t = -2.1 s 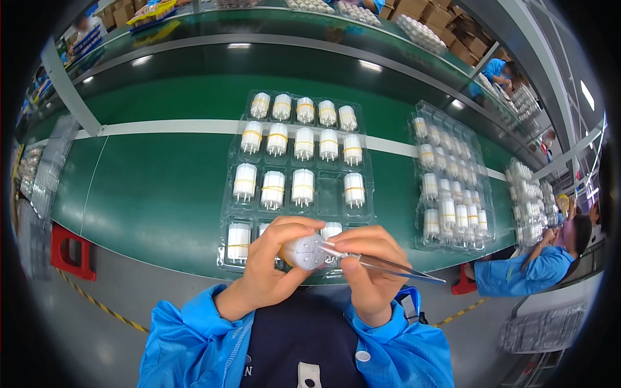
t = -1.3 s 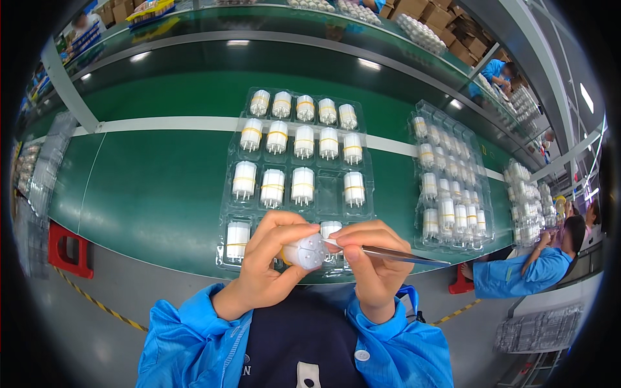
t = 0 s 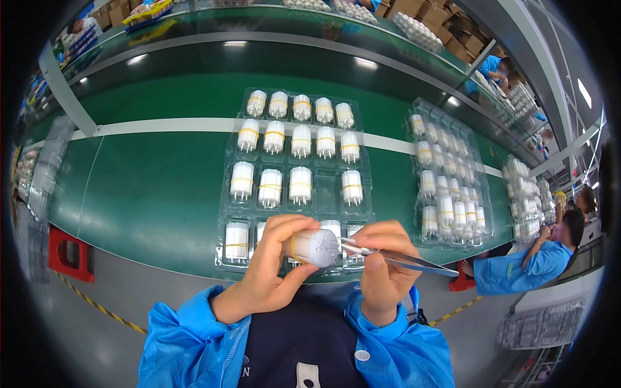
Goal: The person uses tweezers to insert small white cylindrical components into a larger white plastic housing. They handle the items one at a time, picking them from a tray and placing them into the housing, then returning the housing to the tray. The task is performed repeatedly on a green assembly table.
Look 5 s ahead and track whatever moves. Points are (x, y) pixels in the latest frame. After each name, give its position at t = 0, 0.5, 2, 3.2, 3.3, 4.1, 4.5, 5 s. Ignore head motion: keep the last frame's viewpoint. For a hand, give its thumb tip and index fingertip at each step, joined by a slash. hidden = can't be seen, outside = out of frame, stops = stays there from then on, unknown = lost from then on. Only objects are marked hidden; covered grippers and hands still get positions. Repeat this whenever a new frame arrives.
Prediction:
metal tweezers: (398, 259) (382, 261) (383, 257) (395, 265) (386, 267) (373, 257) (374, 253) (382, 247)
white pinned cylinder with yellow band: (312, 246) (310, 248) (307, 249) (296, 239) (296, 241) (303, 247) stops
right hand: (364, 255)/(361, 241) (339, 257)/(339, 245) (338, 256)/(337, 241) (340, 258)/(340, 245) (335, 261)/(335, 248) (330, 253)/(329, 243) (331, 249)/(329, 243) (342, 249)/(341, 238)

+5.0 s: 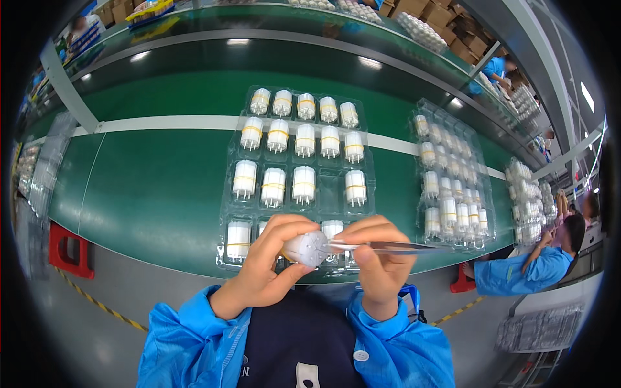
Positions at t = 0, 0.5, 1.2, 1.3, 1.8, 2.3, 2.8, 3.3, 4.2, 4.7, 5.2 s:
metal tweezers: (386, 248) (384, 264) (387, 254) (385, 258) (430, 226) (428, 231) (430, 233) (429, 258) (396, 253) (393, 251) (401, 253)
white pinned cylinder with yellow band: (306, 247) (308, 253) (310, 252) (308, 252) (297, 193) (309, 192) (321, 192) (332, 191) stops
white pinned cylinder with yellow band: (355, 186) (355, 186) (355, 186) (355, 186) (355, 186) (355, 186) (365, 193) (325, 233) (319, 244) (318, 242) (323, 251)
left hand: (310, 266)/(314, 226) (314, 276)/(319, 232) (311, 273)/(320, 232) (312, 272)/(320, 232) (312, 209)/(310, 176) (345, 190)/(339, 165) (367, 207)/(368, 178) (336, 256)/(339, 205) (318, 255)/(333, 215) (323, 258)/(334, 215) (331, 273)/(341, 223)
right hand: (345, 251)/(345, 239) (335, 262)/(337, 249) (336, 248)/(337, 241) (333, 248)/(334, 241) (416, 223)/(408, 213) (411, 224)/(407, 217) (417, 229)/(412, 218) (399, 261)/(394, 240) (355, 254)/(353, 242) (346, 249)/(346, 240) (356, 253)/(356, 240)

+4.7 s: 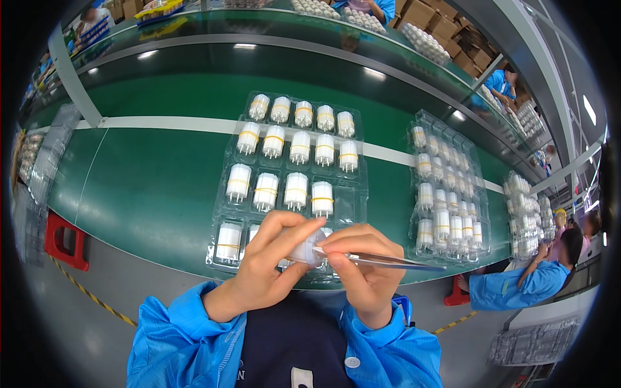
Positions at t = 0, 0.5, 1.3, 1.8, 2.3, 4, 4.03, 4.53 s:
metal tweezers: (378, 260) (386, 263) (394, 267) (387, 269) (384, 260) (389, 262) stops
left hand: (310, 263)/(322, 221) (317, 279)/(329, 230) (313, 259)/(323, 220) (311, 260)/(327, 222) (309, 259)/(327, 222) (314, 272)/(329, 230) stops
right hand: (331, 255)/(331, 246) (341, 260)/(342, 247) (347, 265)/(348, 252) (347, 261)/(348, 248) (347, 254)/(344, 247) (344, 256)/(345, 244) stops

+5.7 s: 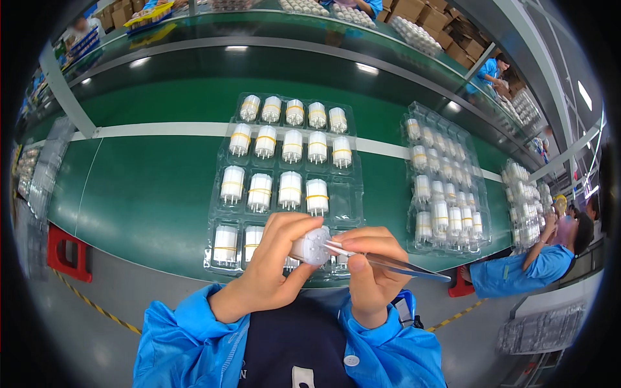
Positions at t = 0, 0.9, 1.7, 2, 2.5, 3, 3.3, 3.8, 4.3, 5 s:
metal tweezers: (386, 262) (379, 262) (378, 254) (380, 259) (381, 258) (376, 266) (375, 257) (374, 250) (374, 252) (411, 241)
white pinned cylinder with yellow band: (310, 244) (308, 246) (307, 246) (307, 249) (307, 250) (299, 247) (303, 245) (305, 241) (307, 243) (337, 243)
left hand: (310, 259)/(317, 218) (302, 258)/(320, 219) (304, 262)/(321, 224) (307, 265)/(323, 226) (305, 264)/(322, 226) (312, 259)/(306, 223) (305, 256)/(309, 226) (300, 252)/(311, 221) (307, 254)/(315, 225) (332, 260)/(348, 222)
right hand: (344, 256)/(345, 242) (333, 259)/(334, 249) (332, 253)/(333, 242) (332, 255)/(333, 243) (331, 250)/(333, 242) (331, 263)/(330, 251) (332, 254)/(331, 242) (332, 246)/(332, 237) (331, 248)/(331, 239) (374, 245)/(375, 231)

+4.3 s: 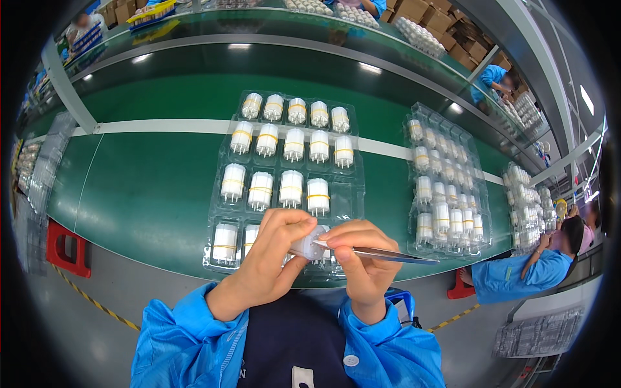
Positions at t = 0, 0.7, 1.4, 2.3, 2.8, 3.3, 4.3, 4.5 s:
metal tweezers: (376, 253) (413, 242) (419, 235) (421, 241) (420, 267) (413, 265) (407, 260) (407, 257)
white pinned cylinder with yellow band: (308, 242) (337, 243) (344, 239) (347, 247) (343, 249) (336, 253) (332, 250) (332, 249)
left hand: (308, 254)/(316, 224) (333, 260)/(350, 222) (340, 256)/(363, 217) (341, 259)/(361, 227) (340, 265)/(350, 226) (327, 265)/(349, 236) (325, 263)/(346, 230) (325, 262)/(347, 231)
right hand: (332, 248)/(332, 239) (375, 246)/(377, 232) (380, 231)/(380, 225) (380, 242)/(381, 233) (388, 263)/(383, 248) (378, 258)/(372, 250) (379, 255)/(371, 246) (376, 253)/(369, 246)

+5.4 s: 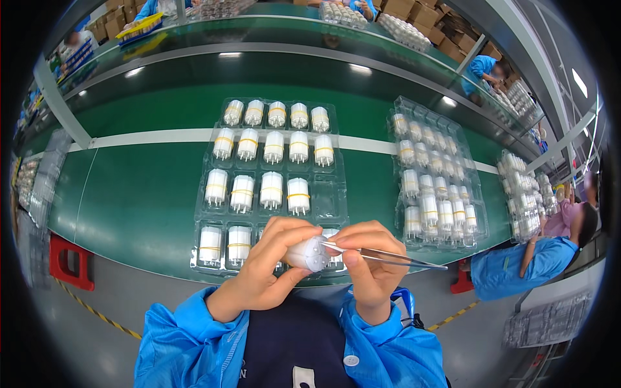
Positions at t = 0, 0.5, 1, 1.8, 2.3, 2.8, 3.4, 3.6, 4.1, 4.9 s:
metal tweezers: (383, 256) (385, 248) (380, 242) (382, 229) (378, 227) (383, 230) (416, 236) (377, 280) (338, 278) (337, 263)
white pinned cylinder with yellow band: (307, 253) (305, 250) (304, 244) (332, 184) (323, 193) stops
white pinned cylinder with yellow band: (223, 143) (223, 143) (223, 143) (223, 143) (226, 143) (229, 144) (250, 254) (260, 258) (265, 259) (267, 261)
left hand: (308, 269)/(318, 231) (309, 267)/(316, 228) (307, 260)/(314, 223) (340, 201)/(330, 171) (241, 150)/(234, 135) (236, 156)/(230, 126) (270, 272)/(256, 228) (274, 273)/(262, 235) (278, 270)/(272, 235) (273, 270)/(278, 243)
right hand: (340, 251)/(340, 240) (342, 243)/(340, 237) (334, 236)/(334, 231) (361, 215)/(359, 207) (357, 217)/(358, 209) (361, 217)/(361, 211) (397, 223)/(396, 210) (344, 276)/(342, 250) (294, 277)/(291, 263) (300, 268)/(296, 263)

